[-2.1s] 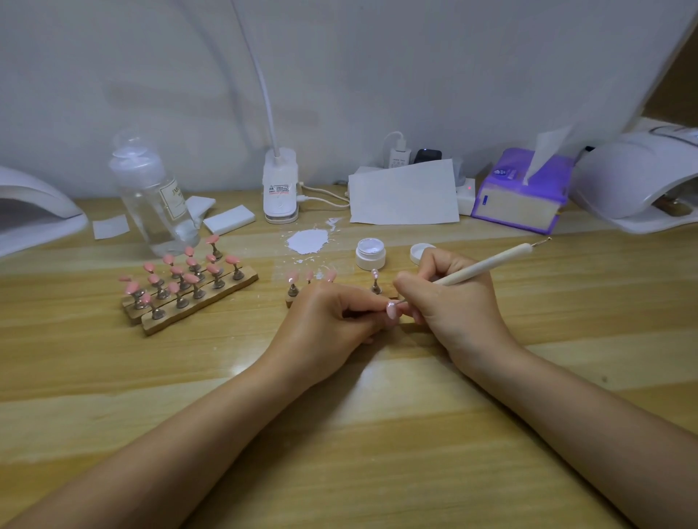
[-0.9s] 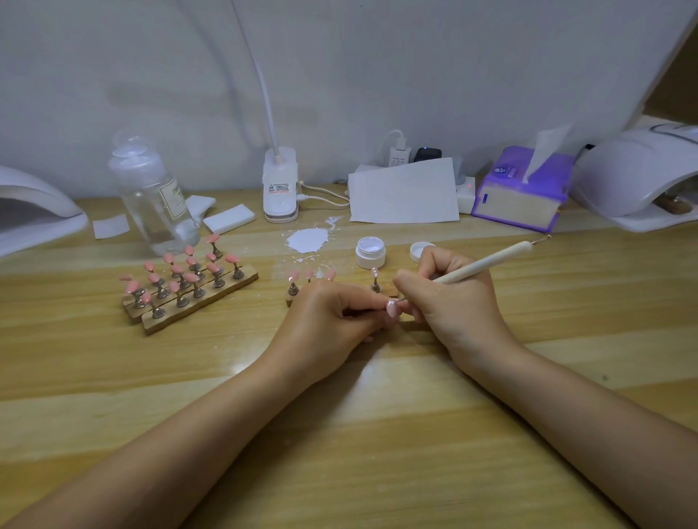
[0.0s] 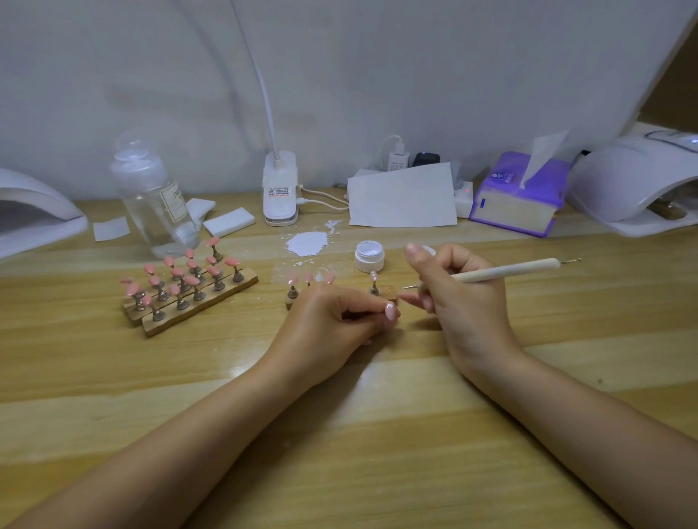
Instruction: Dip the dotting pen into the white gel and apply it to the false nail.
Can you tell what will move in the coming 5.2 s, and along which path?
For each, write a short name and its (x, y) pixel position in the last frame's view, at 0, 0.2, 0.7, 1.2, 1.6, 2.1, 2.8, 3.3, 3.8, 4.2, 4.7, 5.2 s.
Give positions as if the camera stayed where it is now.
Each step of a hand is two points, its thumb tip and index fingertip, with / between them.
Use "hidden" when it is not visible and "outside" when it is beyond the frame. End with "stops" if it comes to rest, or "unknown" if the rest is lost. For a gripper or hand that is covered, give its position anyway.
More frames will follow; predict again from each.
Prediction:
white dotting pen: (491, 274) (503, 255) (431, 218) (408, 224) (407, 225) (501, 201) (474, 273) stops
left hand: (399, 312)/(407, 315) (396, 313)/(405, 317) (397, 309)/(408, 295) (397, 309)/(404, 317) (397, 309)/(403, 313) (400, 310)/(408, 309) (401, 308)/(414, 311) (402, 307)/(414, 308) (403, 308)/(413, 313) (403, 308)/(415, 310) stops
right hand: (402, 241)/(436, 282) (410, 218)/(439, 256) (376, 190)/(397, 229) (364, 218)/(386, 244) (363, 216)/(384, 243) (423, 149)/(425, 191) (396, 276)/(425, 295) stops

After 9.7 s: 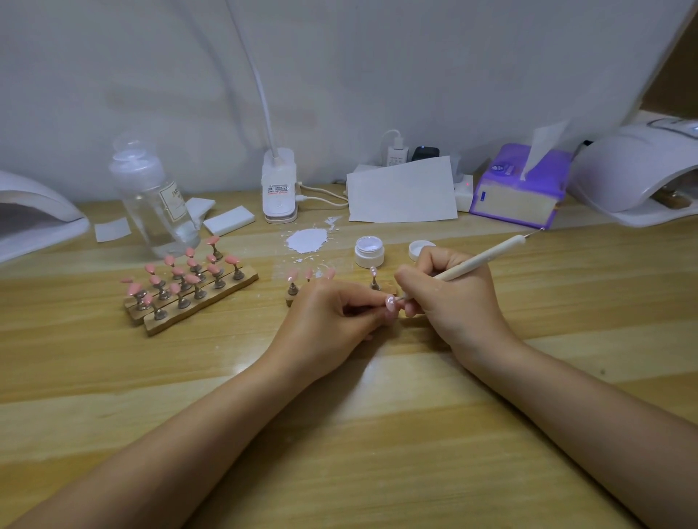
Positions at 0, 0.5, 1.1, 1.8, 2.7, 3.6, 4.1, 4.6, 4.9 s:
white dotting pen: (469, 265) (470, 265) (489, 264) (472, 274) (470, 272) (479, 268) (474, 274) stops
right hand: (392, 273)/(420, 290) (395, 274)/(424, 290) (405, 231)/(428, 266) (388, 285)/(429, 292) (391, 288)/(427, 289) (394, 248)/(436, 279) (386, 279)/(425, 287) (390, 286)/(429, 290) (392, 289)/(426, 290)

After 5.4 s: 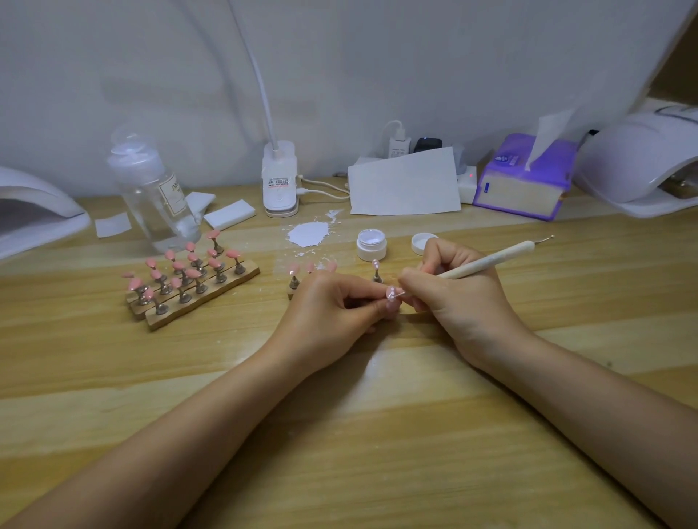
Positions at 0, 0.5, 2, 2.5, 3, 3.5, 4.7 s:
left hand: (402, 302)/(417, 304) (405, 298)/(417, 298) (400, 296)/(416, 303) (402, 296)/(421, 277) (401, 298)/(418, 285) stops
right hand: (393, 281)/(429, 283) (397, 277)/(432, 280) (381, 247)/(426, 274) (391, 273)/(425, 284) stops

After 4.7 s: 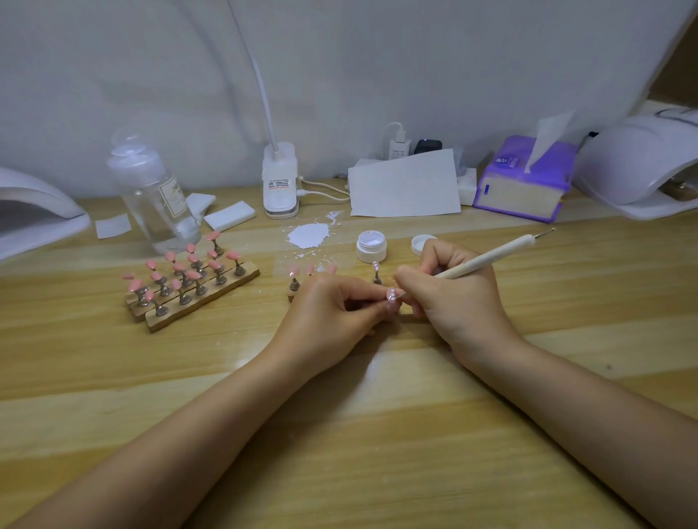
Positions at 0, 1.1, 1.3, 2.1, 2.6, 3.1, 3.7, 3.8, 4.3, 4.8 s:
white dotting pen: (476, 263) (475, 263) (475, 263) (475, 262) (502, 260) (498, 259) stops
pink false nail on metal stand: (392, 297) (391, 296) (392, 296) (393, 297) (390, 287) (354, 249) (356, 268) stops
left hand: (401, 302)/(419, 289) (401, 301)/(420, 301) (401, 301)/(417, 298) (403, 300)/(417, 297) (395, 287)/(401, 271) (362, 252)/(359, 216) (360, 270)/(361, 235) (362, 269)/(362, 233) (345, 276)/(338, 268) (337, 270)/(337, 276)
right hand: (390, 277)/(424, 285) (390, 274)/(424, 286) (390, 276)/(424, 287) (391, 272)/(427, 285) (420, 233)/(449, 257) (415, 233)/(447, 258) (411, 235)/(441, 260) stops

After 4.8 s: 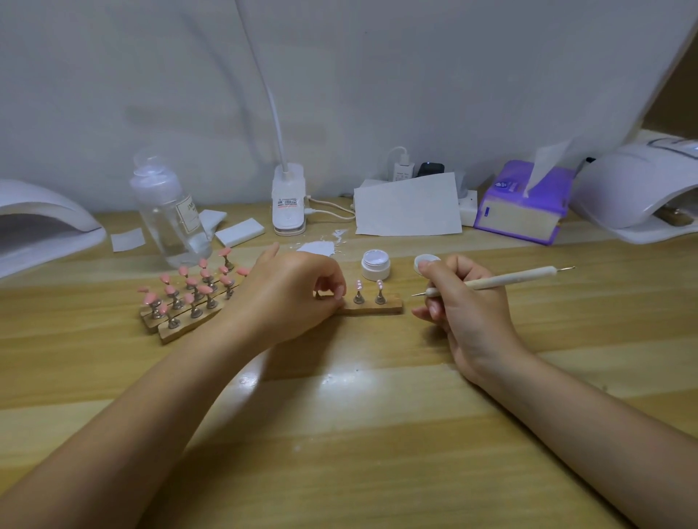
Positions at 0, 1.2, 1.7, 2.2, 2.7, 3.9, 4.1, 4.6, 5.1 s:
white dotting pen: (492, 281) (431, 206) (406, 217) (464, 217) (482, 279) stops
pink false nail on metal stand: (339, 293) (400, 319) stops
left hand: (342, 288)/(343, 294) (396, 322)/(411, 334) (393, 319)/(410, 330) (398, 320)/(416, 329) (403, 320)/(419, 328) (399, 320)/(414, 331) (398, 320)/(415, 329) stops
right hand: (413, 257)/(442, 282) (373, 196)/(399, 223) (366, 228)/(388, 242) (396, 187)/(414, 226) (397, 276)/(438, 292) (397, 286)/(429, 298) stops

